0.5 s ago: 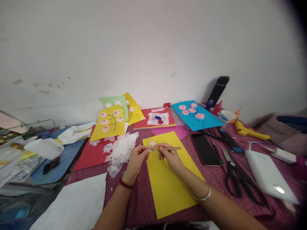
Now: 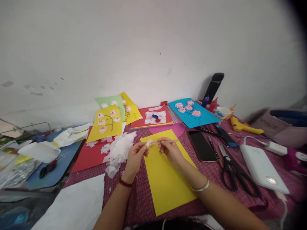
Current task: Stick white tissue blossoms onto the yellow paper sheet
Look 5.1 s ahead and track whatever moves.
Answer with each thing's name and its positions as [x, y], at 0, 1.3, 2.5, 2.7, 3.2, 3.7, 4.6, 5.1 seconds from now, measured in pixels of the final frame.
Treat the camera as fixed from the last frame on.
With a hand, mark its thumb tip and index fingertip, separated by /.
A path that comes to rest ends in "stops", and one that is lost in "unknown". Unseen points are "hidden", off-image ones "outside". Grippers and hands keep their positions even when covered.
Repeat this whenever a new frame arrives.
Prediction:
small white tissue piece: hidden hidden hidden [109, 164] [142, 147] [145, 149] [147, 151] [151, 147]
left hand: [146, 148]/[146, 145] [148, 154]/[150, 159] [106, 172]/[113, 166] [108, 166]/[110, 167] [143, 147]/[142, 146] [146, 149]/[145, 149] [147, 152]/[147, 151] [149, 151]/[151, 150]
right hand: [162, 141]/[159, 141] [162, 143]/[158, 143] [165, 140]/[163, 140] [165, 140]/[163, 140] [162, 142]/[159, 143] [158, 147]/[156, 147] [157, 146]/[156, 147] [159, 144]/[157, 146]

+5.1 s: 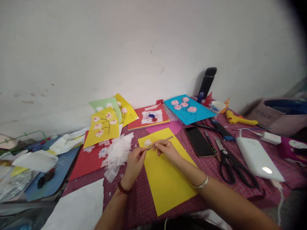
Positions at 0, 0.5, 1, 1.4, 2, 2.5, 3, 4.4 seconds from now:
metal tweezers: [162, 142] [168, 132] [166, 135] [163, 136] [161, 138] [164, 137] [164, 138] [163, 143]
small white tissue piece: [148, 148] [156, 136] [155, 139] [151, 142] [150, 142] hidden hidden hidden
left hand: [146, 151]/[148, 150] [146, 137]/[147, 137] [148, 141]/[149, 142] [147, 141]/[148, 143] [147, 138]/[148, 141] [126, 137]/[128, 133] [109, 178]/[108, 175] [146, 147]/[146, 146]
right hand: [156, 143]/[154, 146] [165, 132]/[165, 134] [163, 135]/[162, 136] [160, 138]/[158, 138] [158, 139]/[156, 140] [163, 136]/[161, 137] [162, 137]/[161, 138] [157, 144]/[155, 144]

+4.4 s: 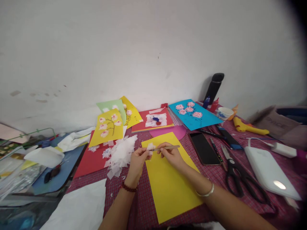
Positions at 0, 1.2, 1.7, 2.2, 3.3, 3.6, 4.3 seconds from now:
metal tweezers: [166, 148] [165, 143] [168, 142] [165, 144] [169, 142] stops
small white tissue piece: [150, 151] [151, 150] [155, 147] [152, 148] hidden hidden hidden
left hand: [150, 151]/[150, 150] [151, 152]/[151, 152] [147, 146]/[148, 146] [146, 148]/[148, 148] [136, 144]/[138, 141] [104, 169]/[105, 168] [116, 162]/[114, 165]
right hand: [161, 148]/[158, 149] [162, 147]/[160, 146] [166, 141]/[165, 144] [162, 145]/[160, 148] [167, 141]/[166, 144] [166, 141]/[165, 143] [166, 142]/[164, 142]

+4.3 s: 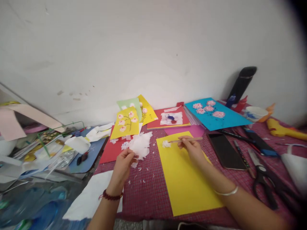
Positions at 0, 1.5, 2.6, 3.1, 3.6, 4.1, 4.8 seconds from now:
metal tweezers: [186, 140] [185, 143] [183, 141] [180, 142] [179, 144] [184, 141] [182, 141]
small white tissue piece: [136, 157] [168, 146] [171, 146] [167, 145] [166, 144] hidden hidden
left hand: [135, 154]/[133, 156] [166, 148]/[165, 147] [167, 145]/[168, 146] [165, 142]/[166, 145] [158, 137]/[161, 139] [123, 153]/[124, 152] [146, 147]/[147, 148]
right hand: [182, 140]/[180, 140] [177, 144]/[174, 147] [179, 140]/[178, 143] [176, 142]/[174, 145] [176, 143]/[174, 146] [181, 140]/[180, 141] [180, 140]/[178, 141]

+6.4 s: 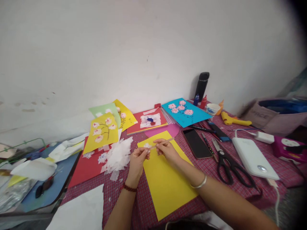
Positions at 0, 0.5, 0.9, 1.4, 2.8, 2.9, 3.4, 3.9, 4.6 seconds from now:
metal tweezers: [163, 142] [166, 140] [162, 141] [159, 142] [161, 143] [162, 145] [159, 148] stops
small white tissue piece: hidden hidden hidden hidden [117, 167] [127, 161] [141, 154] [142, 155] [145, 157]
left hand: [148, 150]/[148, 150] [147, 145]/[149, 144] [143, 149]/[145, 148] [143, 149]/[145, 148] [115, 171]/[115, 173] [124, 165]/[122, 167] [140, 157]/[138, 159] [139, 153]/[139, 152] [145, 156]/[144, 155]
right hand: [156, 145]/[155, 144] [161, 141]/[159, 141] [158, 144]/[157, 144] [157, 145]/[153, 145] [158, 144]/[156, 144] [156, 146]/[155, 146] [154, 150]/[152, 151] stops

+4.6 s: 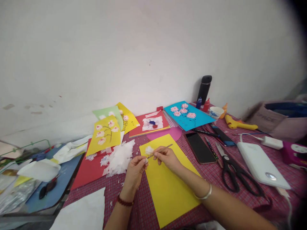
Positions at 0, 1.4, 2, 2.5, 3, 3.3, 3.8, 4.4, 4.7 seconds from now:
small white tissue piece: [146, 160] [151, 150] [150, 151] hidden hidden hidden hidden hidden hidden
small white tissue piece: hidden hidden hidden hidden hidden [126, 165] [146, 155] stops
left hand: [146, 160]/[146, 159] [148, 150]/[149, 151] [148, 153]/[150, 151] [108, 162]/[109, 159] [121, 175]/[123, 175] [125, 161]/[123, 164] [143, 152]/[143, 155] [145, 153]/[145, 156] [144, 151]/[145, 154]
right hand: [154, 153]/[154, 155] [157, 150]/[155, 151] [159, 149]/[157, 150] [161, 147]/[161, 149] [160, 148]/[160, 150] [160, 147]/[160, 148] [159, 147]/[158, 149] stops

